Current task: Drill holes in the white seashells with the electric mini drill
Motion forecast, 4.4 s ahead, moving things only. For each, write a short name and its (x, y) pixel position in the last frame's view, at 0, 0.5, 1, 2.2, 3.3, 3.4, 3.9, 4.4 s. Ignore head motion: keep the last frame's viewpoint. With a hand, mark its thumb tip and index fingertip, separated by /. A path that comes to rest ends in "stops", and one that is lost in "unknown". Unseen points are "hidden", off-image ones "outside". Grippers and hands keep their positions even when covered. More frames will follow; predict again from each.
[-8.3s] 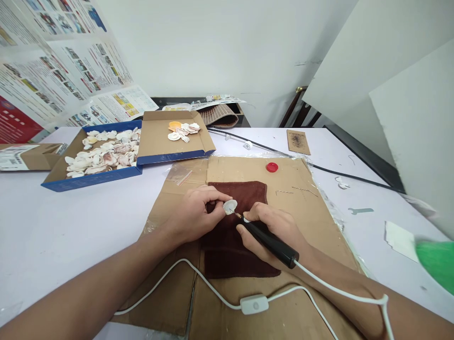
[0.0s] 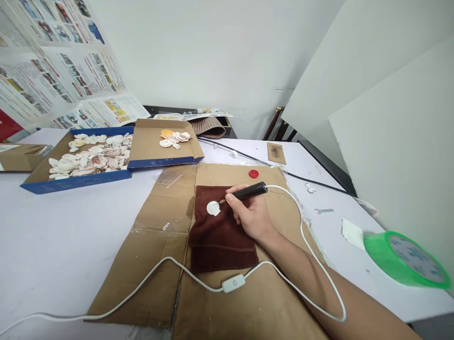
black electric mini drill: (246, 193) (246, 194) (248, 194) (246, 198) (246, 197) (245, 198) (243, 197) (235, 189)
right hand: (225, 194)/(228, 196) (224, 194)/(228, 196) (225, 194)/(229, 195) (222, 200)/(226, 201) (223, 199)/(227, 202) (222, 200)/(226, 202) (222, 200)/(224, 202) (213, 198)/(217, 196)

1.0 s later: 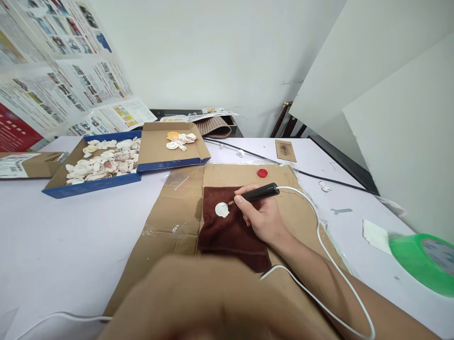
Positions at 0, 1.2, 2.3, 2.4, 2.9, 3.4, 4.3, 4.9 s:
black electric mini drill: (256, 195) (254, 199) (254, 198) (253, 199) (251, 198) (243, 189) (236, 189) (241, 189)
left hand: (235, 296)/(247, 265) (218, 215)/(225, 204) (219, 214)/(221, 203) (219, 215)/(221, 204) (219, 214)/(222, 204) (220, 215)/(221, 206) (238, 191)/(246, 189) (220, 204)/(223, 187)
right hand: (233, 196)/(236, 196) (230, 202)/(234, 202) (231, 201)/(234, 203) (230, 202)/(234, 203) (229, 202)/(232, 203) (220, 200)/(224, 197) (218, 201)/(228, 208) (225, 191)/(228, 198)

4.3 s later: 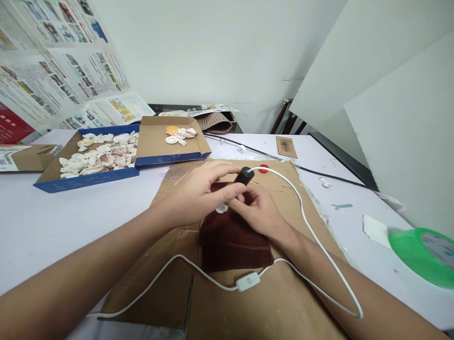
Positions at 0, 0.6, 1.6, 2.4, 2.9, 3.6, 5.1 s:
black electric mini drill: (240, 182) (244, 183) (252, 186) (250, 182) (249, 190) (251, 186) (254, 187)
left hand: (243, 184)/(250, 183) (222, 199)/(225, 182) (218, 211)/(221, 203) (219, 210)/(225, 201) (222, 213)/(222, 206) (220, 215)/(217, 206) (220, 214)/(218, 208)
right hand: (221, 195)/(231, 203) (228, 185)/(231, 192) (233, 186)/(233, 192) (234, 186)/(231, 190) (227, 194)/(228, 195) (229, 188)/(232, 195) (235, 186)/(237, 196)

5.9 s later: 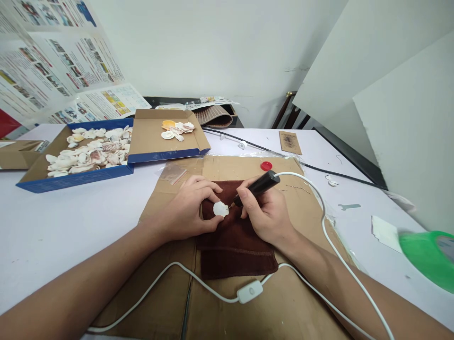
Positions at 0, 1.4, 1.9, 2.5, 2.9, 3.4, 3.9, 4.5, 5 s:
black electric mini drill: (257, 187) (255, 189) (254, 189) (246, 188) (246, 188) (243, 186) (235, 187) (240, 180) (244, 179)
left hand: (220, 216)/(218, 209) (219, 216)/(218, 209) (219, 216)/(218, 209) (219, 216)/(219, 208) (220, 216)/(220, 207) (216, 194)/(219, 181) (225, 186)/(238, 170) (253, 183)/(239, 177) (258, 179)/(262, 178)
right hand: (237, 188)/(238, 196) (234, 190)/(232, 197) (234, 189)/(233, 197) (225, 196)/(221, 193) (225, 195)/(221, 193) (223, 192)/(225, 197) (217, 196)/(223, 203) (223, 195)/(245, 203) (220, 189)/(235, 195)

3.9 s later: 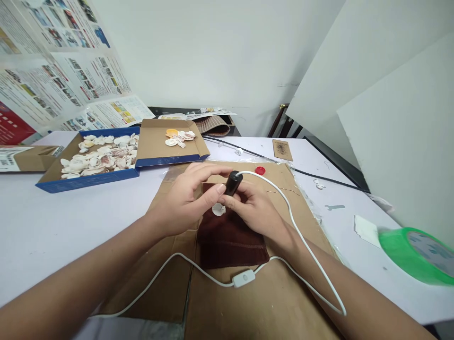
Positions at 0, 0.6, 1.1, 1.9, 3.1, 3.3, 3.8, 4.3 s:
black electric mini drill: (231, 186) (235, 180) (238, 179) (244, 187) stops
left hand: (223, 184)/(233, 172) (245, 182)/(234, 178) (249, 178)/(253, 178) (248, 262)/(247, 267) (206, 202)/(214, 204) (208, 206)/(214, 203) (214, 216)/(213, 206) (215, 215)/(211, 207)
right hand: (216, 194)/(221, 201) (221, 193)/(239, 200) (219, 188)/(232, 194) (228, 187)/(239, 191) (228, 184)/(236, 192) stops

